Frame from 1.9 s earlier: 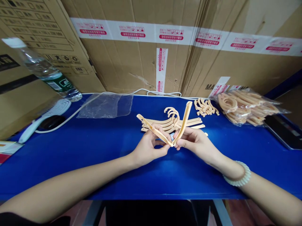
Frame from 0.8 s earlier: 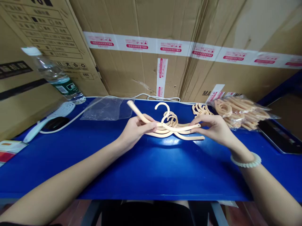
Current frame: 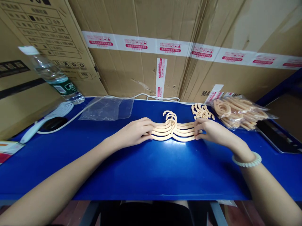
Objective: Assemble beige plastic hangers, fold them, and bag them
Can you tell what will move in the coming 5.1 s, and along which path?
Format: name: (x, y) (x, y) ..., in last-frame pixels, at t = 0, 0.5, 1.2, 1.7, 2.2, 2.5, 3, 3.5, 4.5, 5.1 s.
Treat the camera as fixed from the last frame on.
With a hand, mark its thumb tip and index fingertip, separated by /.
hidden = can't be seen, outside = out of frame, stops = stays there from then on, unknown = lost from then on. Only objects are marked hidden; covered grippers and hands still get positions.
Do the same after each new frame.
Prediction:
beige plastic hanger: (172, 134) (166, 121) (167, 115) stops
stack of beige plastic hangers: (172, 127) (167, 116) (167, 111) stops
left hand: (153, 135)/(151, 138) (147, 122)/(148, 123) (149, 120)/(150, 115) (148, 121)/(153, 115) (149, 122)/(154, 119) stops
right hand: (196, 136)/(196, 138) (188, 125)/(187, 127) (188, 116)/(185, 117) (210, 112)/(202, 110) (214, 112)/(210, 109) (215, 110)/(211, 110) (216, 110)/(210, 107) (212, 108)/(213, 109) (201, 116)/(199, 116) (213, 102)/(213, 101)

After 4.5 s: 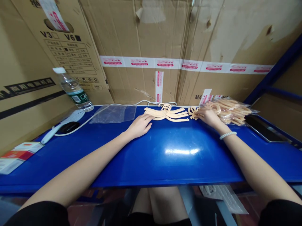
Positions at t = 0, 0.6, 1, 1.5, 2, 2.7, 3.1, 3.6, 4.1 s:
small beige plastic hook: hidden (208, 101) (201, 115) (205, 112) (201, 118) (198, 118) (198, 118) (202, 116) (204, 114)
right hand: (196, 115)/(194, 116) (203, 101)/(202, 101) (194, 113)/(193, 114) (192, 119)/(194, 116) (190, 121)/(191, 121) (188, 122)/(190, 122) (187, 123)/(191, 123) (188, 121)/(193, 122) (191, 118)/(194, 117)

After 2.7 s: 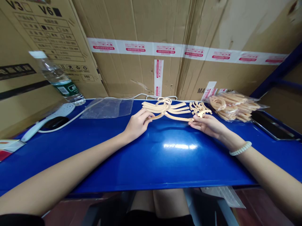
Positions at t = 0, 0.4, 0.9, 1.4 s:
small beige plastic hook: (202, 114) (202, 113) (207, 111) (209, 109)
right hand: (191, 117)/(193, 117) (190, 119)/(194, 119) (191, 116)/(196, 117) (195, 113)/(197, 112)

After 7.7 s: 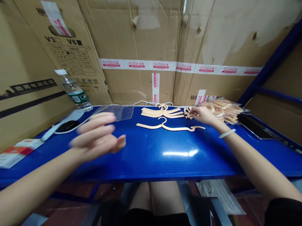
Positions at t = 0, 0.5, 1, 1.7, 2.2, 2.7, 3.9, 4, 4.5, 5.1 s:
beige plastic hanger: hidden (162, 113) (164, 114) (161, 112) (160, 112) (160, 114) (161, 113) (161, 112) (159, 114) (161, 125)
small beige plastic hook: hidden hidden hidden (195, 109) (187, 110) (195, 113) (197, 113) (198, 112) (197, 114) (196, 128)
left hand: (129, 124)/(127, 117) (149, 117)/(151, 116) (152, 116)/(153, 117) (149, 120)/(150, 119) (148, 120)/(150, 119) (148, 121)/(149, 120) (148, 121)/(151, 120) (149, 122)/(151, 120) (146, 118)/(147, 119) (145, 125)/(144, 128)
right hand: (192, 114)/(189, 115) (190, 117)/(185, 115) (189, 117)/(187, 117) (192, 106)/(193, 107) (188, 114)/(190, 114) (184, 117)/(185, 118) (184, 117)/(187, 119) (185, 116)/(188, 117) (198, 111)/(196, 111) (195, 130)/(196, 129)

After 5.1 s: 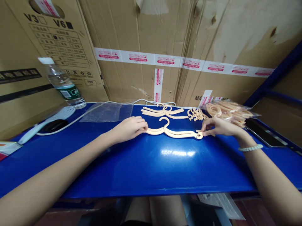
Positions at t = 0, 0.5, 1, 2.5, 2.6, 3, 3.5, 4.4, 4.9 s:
left hand: (146, 129)/(145, 132) (147, 132)/(150, 129) (149, 130)/(151, 129) (147, 125)/(147, 126) stops
right hand: (202, 136)/(202, 134) (192, 137)/(189, 130) (190, 134)/(190, 131) (211, 113)/(219, 114) (212, 115)/(219, 113) (213, 117)/(212, 114) (208, 114)/(211, 112) (204, 114)/(211, 113) (205, 113)/(211, 113)

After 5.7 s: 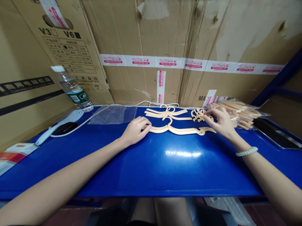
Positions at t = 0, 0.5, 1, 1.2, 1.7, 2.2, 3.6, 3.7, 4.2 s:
beige plastic hanger: (167, 116) (167, 116) (167, 115) (167, 115) (168, 115) (170, 107) (170, 121) stops
small beige plastic hook: hidden hidden hidden hidden (204, 112) (215, 111) (200, 120) (201, 120) (202, 118)
left hand: (150, 125)/(151, 127) (147, 120)/(151, 120) (153, 118)/(156, 116) (154, 118)/(156, 116) (156, 117)/(156, 116) (156, 111)/(158, 110) (154, 125)/(156, 125) stops
right hand: (205, 115)/(207, 117) (199, 120)/(192, 119) (198, 120)/(193, 123) (198, 121)/(193, 123) (202, 113)/(200, 114) (213, 111)/(213, 110) (195, 126)/(197, 127) (195, 126)/(197, 126) (195, 126)/(199, 125)

